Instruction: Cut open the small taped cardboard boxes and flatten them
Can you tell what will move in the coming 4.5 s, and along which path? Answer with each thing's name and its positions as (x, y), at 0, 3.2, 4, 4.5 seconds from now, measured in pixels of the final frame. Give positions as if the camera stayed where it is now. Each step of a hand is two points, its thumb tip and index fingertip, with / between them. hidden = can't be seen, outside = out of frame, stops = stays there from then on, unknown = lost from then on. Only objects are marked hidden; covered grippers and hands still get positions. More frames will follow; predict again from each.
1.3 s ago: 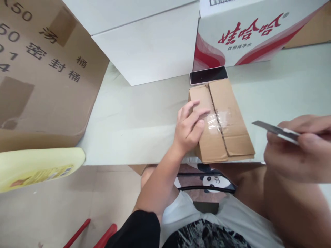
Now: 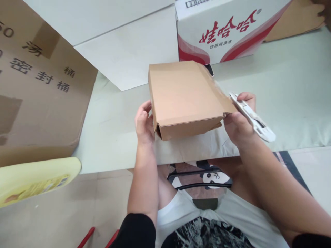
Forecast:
small brown cardboard box: (187, 99) (179, 100) (174, 94) (175, 94)
white utility knife: (251, 116) (239, 117) (231, 119) (239, 115)
left hand: (143, 111)/(153, 102) (162, 120)/(151, 106) (154, 109)/(143, 121) (153, 116)/(148, 122)
right hand: (231, 113)/(238, 102) (219, 111)/(221, 110) (209, 113)/(214, 109) (217, 112)/(224, 101)

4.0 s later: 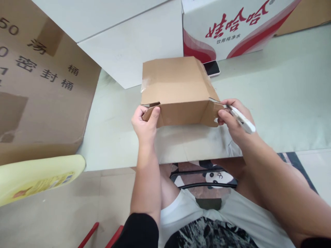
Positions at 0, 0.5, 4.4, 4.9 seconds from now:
small brown cardboard box: (178, 92) (180, 91) (188, 128) (186, 117)
white utility knife: (239, 117) (247, 113) (246, 115) (249, 111)
left hand: (158, 107)/(147, 119) (158, 114)/(152, 120) (135, 101)/(154, 102) (150, 107)/(149, 105)
right hand: (215, 111)/(220, 107) (224, 110)/(231, 99) (219, 115)/(213, 112) (225, 105)/(224, 107)

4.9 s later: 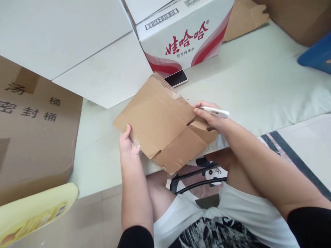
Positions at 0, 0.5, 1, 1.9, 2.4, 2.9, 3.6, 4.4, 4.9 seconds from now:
small brown cardboard box: (164, 125) (167, 125) (170, 131) (166, 124) (165, 122) (159, 114) (155, 114) (219, 48) outside
white utility knife: (213, 111) (224, 111) (222, 110) (219, 107) (213, 112) (217, 112) (217, 121) (268, 122) outside
left hand: (131, 123)/(131, 121) (131, 124)/(131, 119) (139, 124)/(138, 121) (126, 122)/(129, 121) (123, 123)/(127, 121) unknown
right hand: (192, 110)/(195, 110) (202, 116)/(192, 112) (196, 112)/(194, 111) (199, 113)/(195, 108) (194, 115)/(195, 107) (188, 111)/(188, 109) (186, 122)/(185, 119) (234, 98)/(235, 108) outside

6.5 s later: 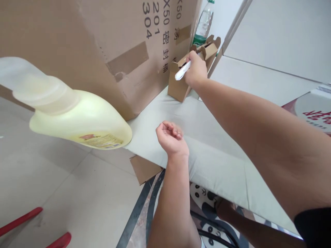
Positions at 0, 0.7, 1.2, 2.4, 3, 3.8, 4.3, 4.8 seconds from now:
white utility knife: (183, 70) outside hidden outside outside (319, 185) outside outside
small cardboard box with torn patch: (184, 77) (239, 154) (232, 157) (249, 151) (248, 152) (235, 145) (279, 120) (296, 178)
left hand: (163, 123)/(170, 131) (219, 116)/(217, 116) (244, 112)/(243, 120) (250, 129)/(245, 126) (244, 131)/(252, 131) (237, 123)/(240, 123) (253, 125)/(247, 136) unknown
right hand: (184, 69)/(188, 66) (314, 215)/outside unknown

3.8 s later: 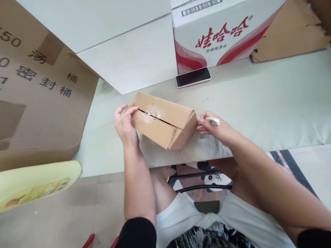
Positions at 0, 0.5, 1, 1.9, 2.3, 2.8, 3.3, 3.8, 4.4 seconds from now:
white utility knife: (212, 122) (234, 144) (246, 135) (262, 137) (256, 138) (252, 151) (246, 146) (255, 139) (255, 137)
small cardboard box with torn patch: (163, 121) (164, 84) (194, 127) (199, 129) (195, 129) stops
left hand: (127, 115)/(136, 110) (129, 113)/(151, 114) unknown
right hand: (193, 118)/(201, 122) (203, 139)/(213, 126) (208, 127)/(217, 122) (223, 115)/(210, 106) (207, 127)/(207, 131) (204, 131)/(205, 134) (201, 131)/(203, 135) (203, 136)/(212, 146) (212, 139)/(220, 149)

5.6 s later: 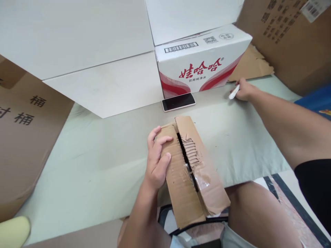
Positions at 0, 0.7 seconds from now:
small brown cardboard box: (251, 65) (302, 77)
white utility knife: (234, 92) (225, 227)
small cardboard box with torn patch: (190, 171) (180, 174)
left hand: (169, 154)/(171, 140) (160, 153)/(173, 151)
right hand: (224, 89)/(237, 84) (187, 196)/(192, 186)

